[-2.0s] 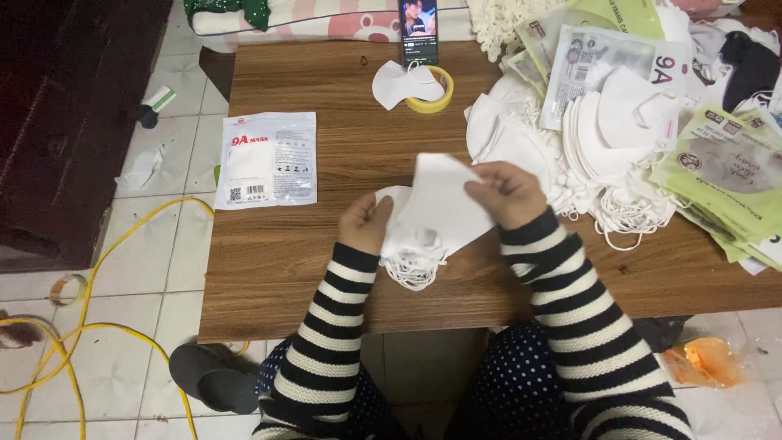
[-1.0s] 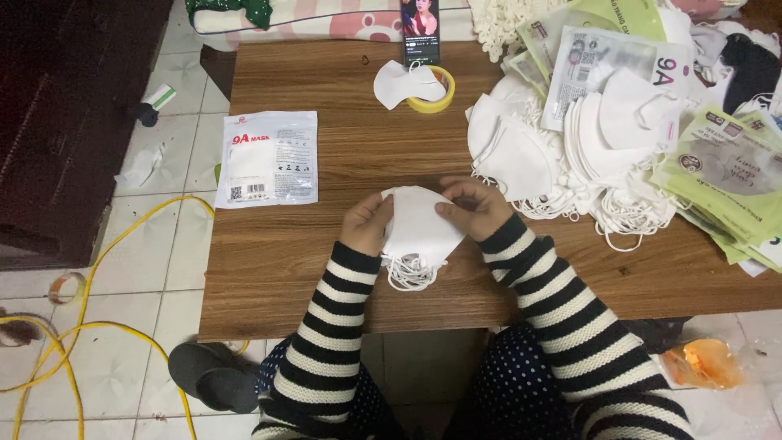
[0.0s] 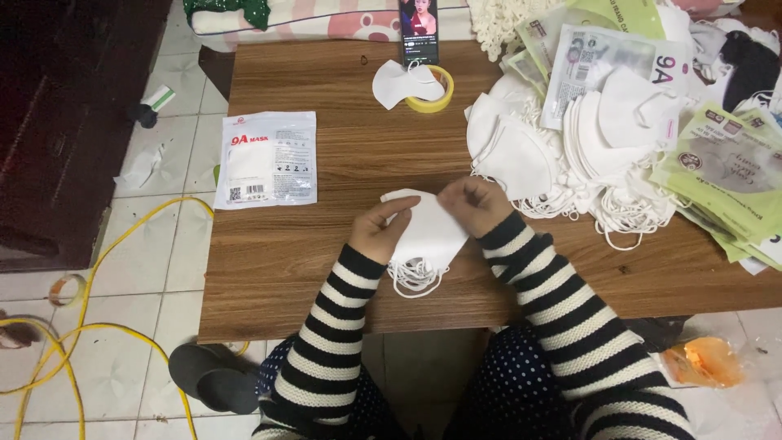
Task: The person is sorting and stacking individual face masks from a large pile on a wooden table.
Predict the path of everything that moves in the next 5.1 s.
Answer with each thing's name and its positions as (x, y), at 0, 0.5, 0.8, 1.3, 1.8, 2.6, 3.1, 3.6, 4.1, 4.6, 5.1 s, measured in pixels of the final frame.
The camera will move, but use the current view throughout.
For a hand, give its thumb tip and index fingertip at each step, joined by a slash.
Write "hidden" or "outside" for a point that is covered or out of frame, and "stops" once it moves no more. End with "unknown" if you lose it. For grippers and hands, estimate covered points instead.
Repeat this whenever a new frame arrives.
white face mask: (516, 158) (510, 153) (510, 153) (510, 154) (508, 155) (505, 164) (456, 200) (429, 238) hidden hidden hidden
white face mask: hidden hidden hidden hidden hidden hidden (517, 150) (517, 150) (509, 150) (508, 156) (492, 150)
left hand: (411, 212)/(417, 199) (407, 208)/(410, 196) (406, 207)/(409, 197) (408, 209)/(412, 199) (407, 209)/(411, 199) (407, 209)/(411, 200) (407, 201)/(408, 196) (414, 206)/(414, 205) (410, 206)/(413, 205) (401, 203)/(408, 204) (396, 202)/(403, 206)
right hand: (437, 198)/(437, 196) (514, 183)/(531, 151) (517, 182)/(540, 145) (520, 182)/(542, 151) (526, 177)/(529, 169) (523, 172)/(533, 168) (466, 193)/(463, 191) (429, 220)/(428, 222) (513, 180)/(532, 146) (528, 177)/(541, 150) (513, 154)/(513, 154)

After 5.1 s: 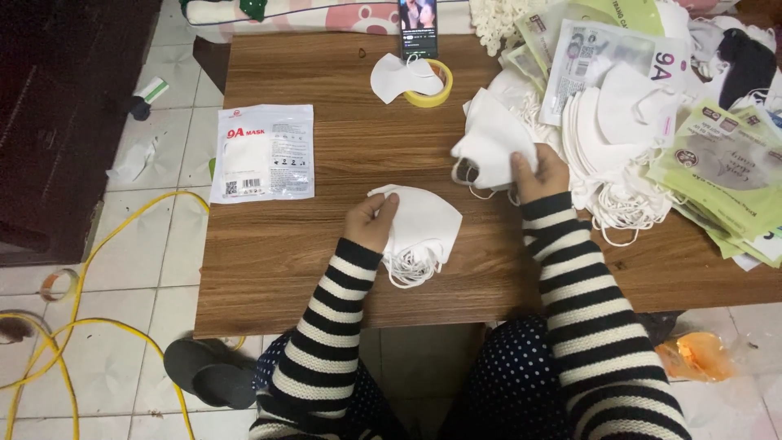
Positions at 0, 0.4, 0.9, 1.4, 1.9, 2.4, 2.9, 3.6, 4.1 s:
white face mask: (492, 147) (432, 211) (425, 217) (423, 218) hidden hidden hidden hidden hidden
right hand: (513, 152)/(513, 151) (451, 204)/(457, 209) (438, 215)/(447, 219) (432, 216)/(440, 220) (431, 214)/(440, 221) (430, 216)/(437, 224) (490, 169)/(498, 158) (519, 162)/(530, 157) (532, 163)/(541, 148)

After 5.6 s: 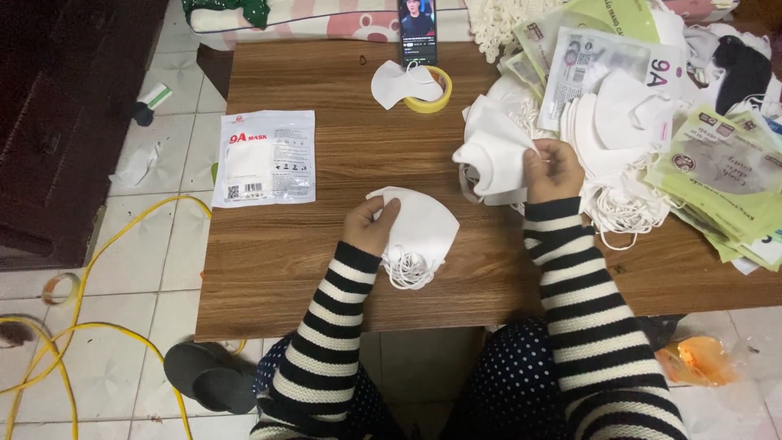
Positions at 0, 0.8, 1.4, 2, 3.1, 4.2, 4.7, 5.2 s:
white face mask: (495, 154) (424, 218) hidden hidden hidden hidden hidden hidden
white face mask: hidden (508, 160) (503, 162) (508, 159) (434, 219) (433, 228) (427, 228) hidden
left hand: (398, 199)/(403, 198) (387, 189)/(398, 196) (400, 197)/(406, 200) (400, 197)/(407, 199) (397, 189)/(408, 198) (399, 193)/(407, 197) (396, 196)/(403, 201) (408, 200)/(417, 208)
right hand: (532, 148)/(538, 143) (441, 204)/(443, 194) (513, 179)/(526, 161) (528, 169)/(536, 164) (455, 199)/(454, 189) (449, 207)/(449, 197) (439, 209)/(443, 192) (428, 213)/(425, 196)

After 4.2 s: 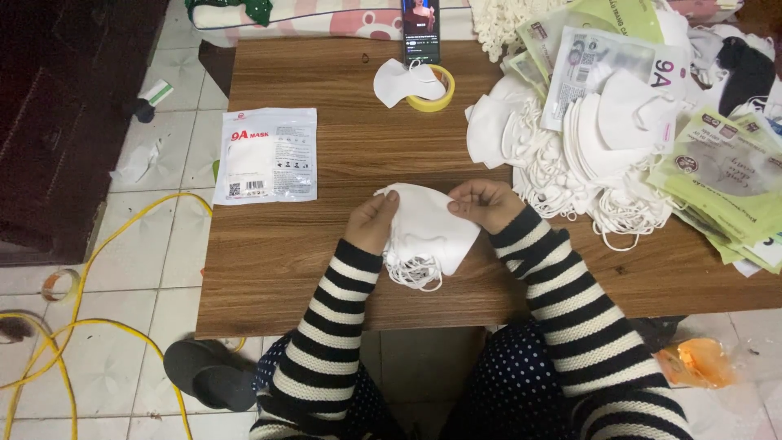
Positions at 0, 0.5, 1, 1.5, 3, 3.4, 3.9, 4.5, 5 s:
left hand: (400, 192)/(408, 196) (397, 195)/(404, 200) (409, 199)/(418, 208) (408, 203)/(418, 212) (407, 202)/(417, 211) (408, 202)/(416, 209) (407, 198)/(411, 204) (407, 198)/(416, 212) (405, 200)/(414, 212)
right hand: (450, 207)/(450, 197) (440, 208)/(444, 191) (429, 212)/(426, 196) (427, 216)/(430, 203) (425, 217)/(432, 195) (432, 213)/(436, 200) stops

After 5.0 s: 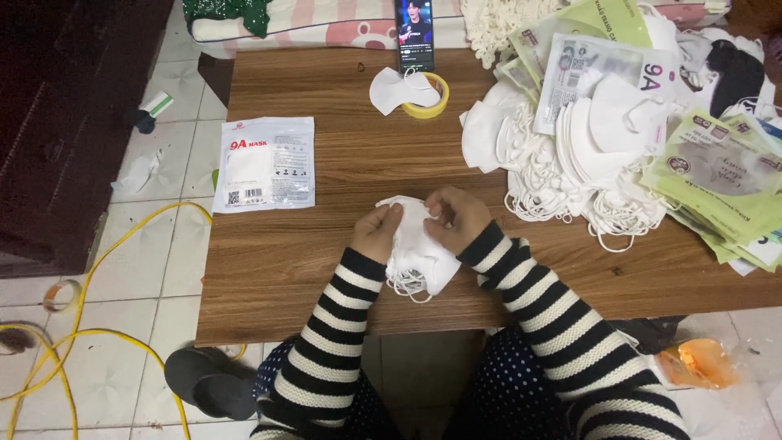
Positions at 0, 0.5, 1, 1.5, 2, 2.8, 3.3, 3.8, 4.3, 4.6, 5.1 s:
stack of white face masks: (418, 243) (417, 244) (415, 246) (415, 249) (425, 245) (387, 213) (342, 196) (359, 204) (382, 215) stops
small bunch of white face masks: hidden hidden hidden hidden hidden (419, 255) (398, 246) (467, 180) (485, 166) stops
left hand: (401, 206)/(411, 217) (395, 203)/(407, 210) (401, 207)/(408, 212) (403, 210)/(409, 216) (402, 208)/(408, 209) (356, 185)/(361, 175) (291, 193)/(296, 185) (316, 189)/(312, 181) (349, 189)/(353, 184) stops
right hand: (427, 221)/(430, 207) (427, 216)/(426, 206) (424, 217)/(414, 201) (416, 224)/(412, 215) (430, 208)/(428, 200) (448, 185)/(445, 184) (389, 260)/(406, 209) (474, 196)/(496, 152) (497, 184)/(517, 141) stops

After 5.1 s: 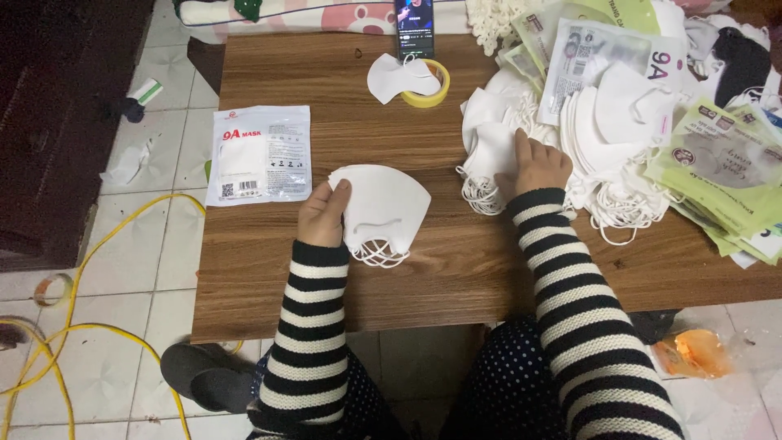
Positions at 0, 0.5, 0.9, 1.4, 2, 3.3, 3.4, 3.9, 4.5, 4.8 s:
stack of white face masks: (381, 209) (376, 203) (390, 212) (407, 220) (412, 222) (411, 222) (411, 222) (389, 210) (395, 218) (399, 215)
white face mask: (494, 152) (470, 166) (417, 227) (413, 223) (417, 224) hidden hidden hidden hidden hidden
white face mask: hidden hidden (506, 160) (506, 160) (506, 160) (497, 154) (496, 154) (448, 167) (407, 207) (403, 209)
left hand: (347, 182)/(354, 178) (349, 182)/(355, 176) (369, 191)/(375, 185) (375, 189)/(377, 167) (409, 207)/(412, 196) (404, 204)/(406, 197) (404, 204)/(406, 197) (389, 191)/(382, 185) (381, 186)/(388, 190) (378, 188)/(386, 195)
right hand: (499, 175)/(522, 131) (494, 155)/(496, 152) (422, 209)/(423, 201) (420, 207)/(421, 199) (429, 198)/(433, 191) (511, 175)/(524, 159) (515, 169)/(525, 161) (466, 178)/(475, 152) (427, 211)/(426, 184) (442, 187)/(449, 164)

